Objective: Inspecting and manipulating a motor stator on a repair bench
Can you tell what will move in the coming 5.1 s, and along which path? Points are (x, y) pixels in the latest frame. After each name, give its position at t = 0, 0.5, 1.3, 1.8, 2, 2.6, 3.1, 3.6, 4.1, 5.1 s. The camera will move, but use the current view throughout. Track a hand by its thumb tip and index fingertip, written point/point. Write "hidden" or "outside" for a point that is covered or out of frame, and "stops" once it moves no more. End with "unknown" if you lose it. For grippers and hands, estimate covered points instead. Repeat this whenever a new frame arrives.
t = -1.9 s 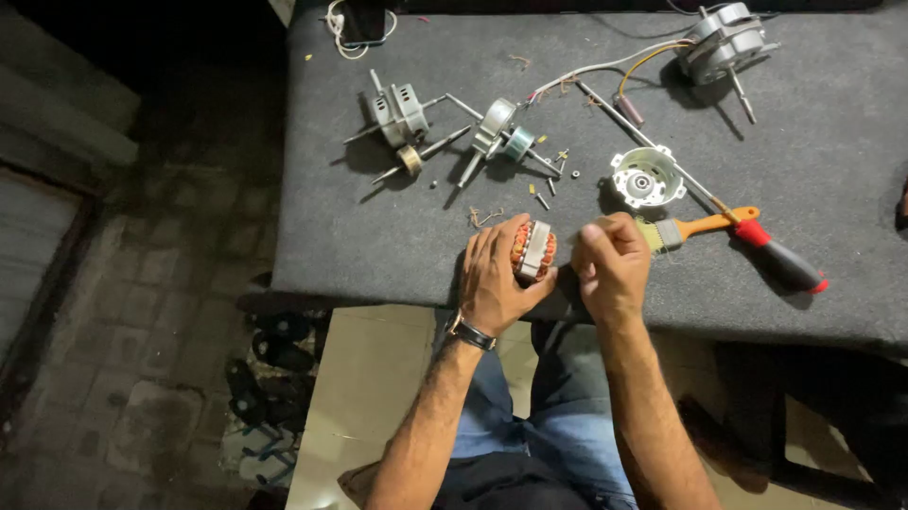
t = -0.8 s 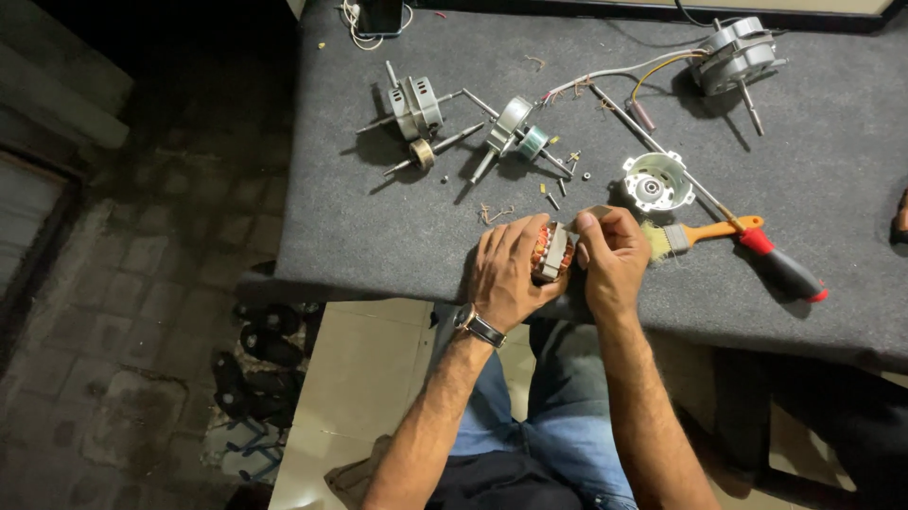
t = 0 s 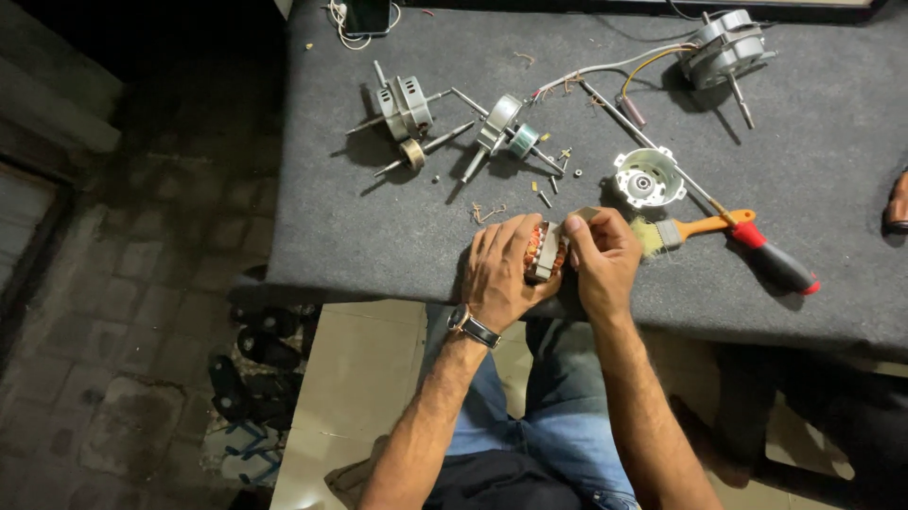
right hand: (571, 217)/(573, 225) (570, 218)/(572, 225) (570, 219)/(573, 231) (565, 225)/(568, 237) (563, 224)/(569, 238) (564, 223)/(567, 239) (558, 226)/(565, 241) (558, 228)/(565, 243) (557, 227)/(564, 243) (565, 224)/(571, 241)

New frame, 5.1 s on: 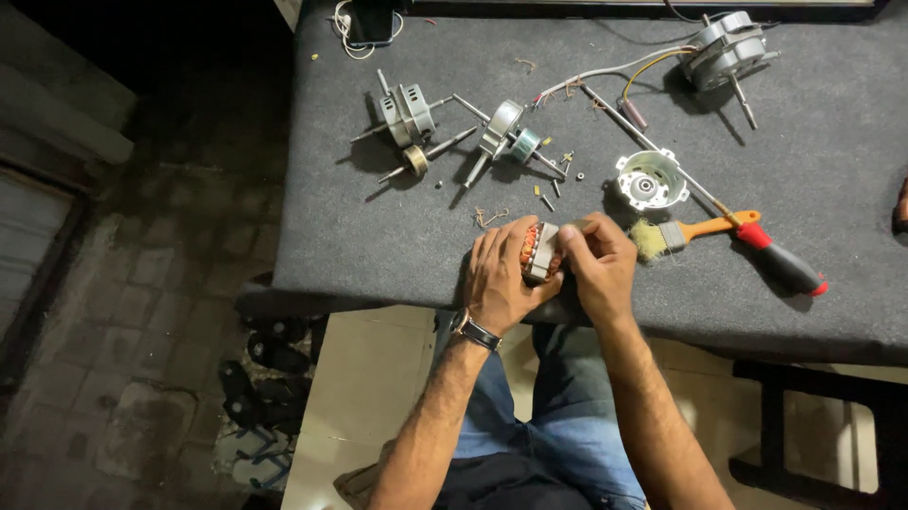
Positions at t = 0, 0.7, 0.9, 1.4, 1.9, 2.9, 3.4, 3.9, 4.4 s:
right hand: (566, 227)/(573, 244) (558, 232)/(568, 247) (561, 229)/(566, 244) (559, 227)/(571, 241) (568, 219)/(577, 237) (574, 214)/(576, 231) stops

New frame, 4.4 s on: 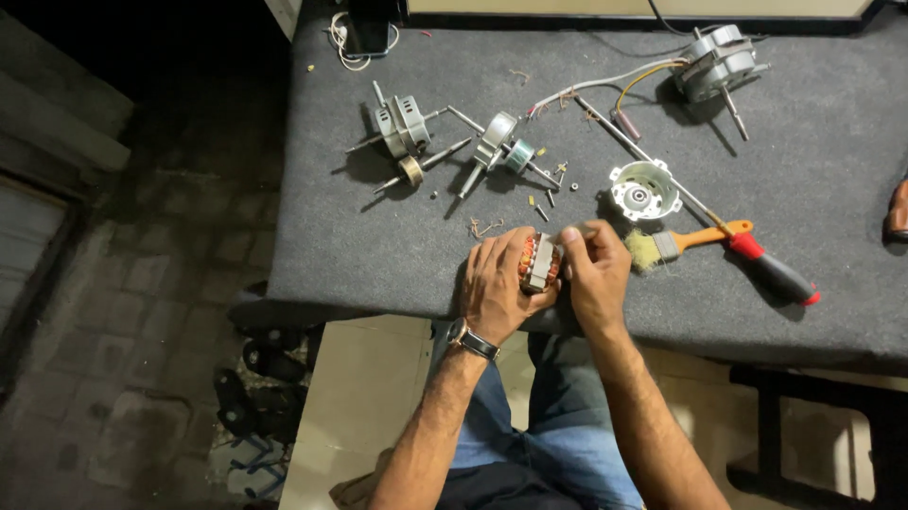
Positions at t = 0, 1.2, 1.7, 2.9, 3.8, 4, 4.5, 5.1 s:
copper-wound motor stator: (541, 264) (536, 260) (536, 262) (532, 269) (514, 247) (521, 210) (537, 200) (525, 245)
small flat metal blade: (582, 231) (576, 262) stops
orange-handled paintbrush: (687, 239) (681, 241) (716, 227) (605, 247) (685, 213) stops
left hand: (552, 287)/(531, 227) (556, 283)/(526, 231) (553, 282)/(525, 232) (551, 281)/(522, 232) (534, 260)/(503, 226) (547, 219)/(522, 188) (551, 225)/(522, 185) (541, 279)/(500, 218)
right hand: (570, 228)/(566, 237) (698, 265)/(680, 230) (689, 234)/(693, 216) (588, 241)/(575, 255) (715, 266)/(716, 228) (719, 260)/(713, 234) (728, 257)/(718, 244) (742, 257)/(730, 243)

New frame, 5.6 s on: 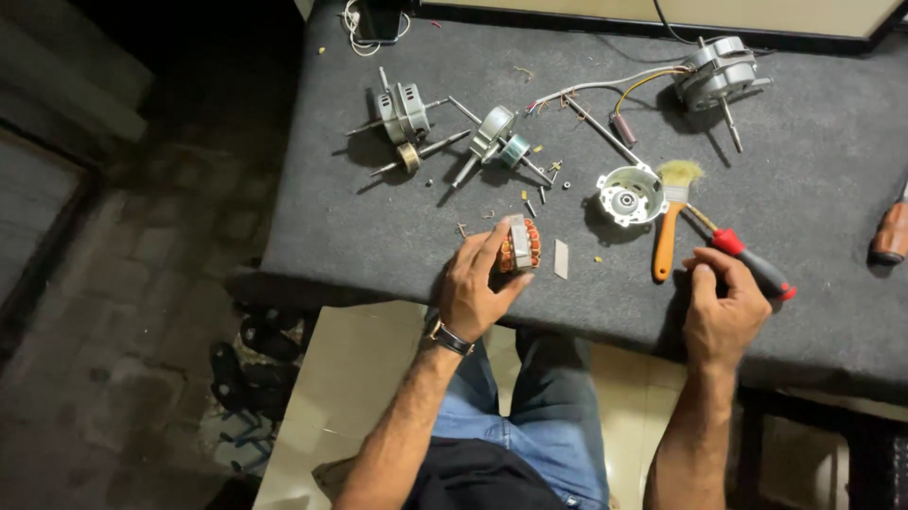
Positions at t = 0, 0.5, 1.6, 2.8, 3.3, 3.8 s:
copper-wound motor stator: (519, 245) (517, 255) (528, 283) (519, 274) (518, 275) (526, 264)
small flat metal blade: (560, 258) (560, 258) (560, 258) (561, 257) (569, 245) (591, 240)
left hand: (530, 275)/(503, 223) (529, 284)/(509, 239) (537, 317)/(516, 307) (521, 304)/(508, 294) (522, 303)/(497, 274) (525, 297)/(524, 230)
right hand: (707, 267)/(696, 251) (703, 271)/(692, 254) (704, 269)/(693, 254) (563, 270)/(574, 272) (565, 253)/(582, 233) (589, 251)/(597, 232)

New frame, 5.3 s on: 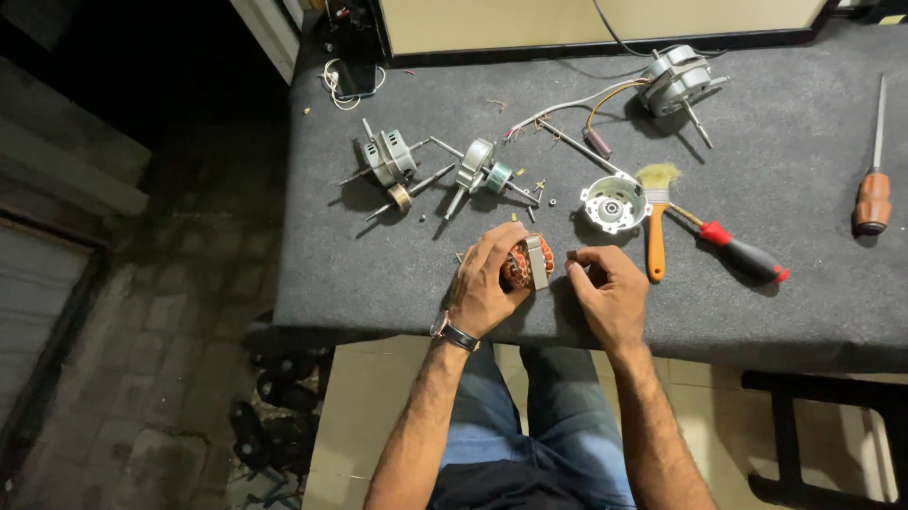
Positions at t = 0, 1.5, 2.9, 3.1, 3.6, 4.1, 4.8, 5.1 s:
copper-wound motor stator: (529, 264) (533, 274) stops
small flat metal blade: (579, 264) (593, 268) (549, 249) (551, 250) stops
left hand: (529, 288)/(528, 230) (556, 309)/(532, 244) (550, 321)/(538, 249) (549, 320)/(538, 249) (551, 317)/(541, 250) stops
right hand: (573, 264)/(574, 257) (595, 253)/(601, 249) (548, 254)/(557, 260) (548, 258)/(556, 268) stops

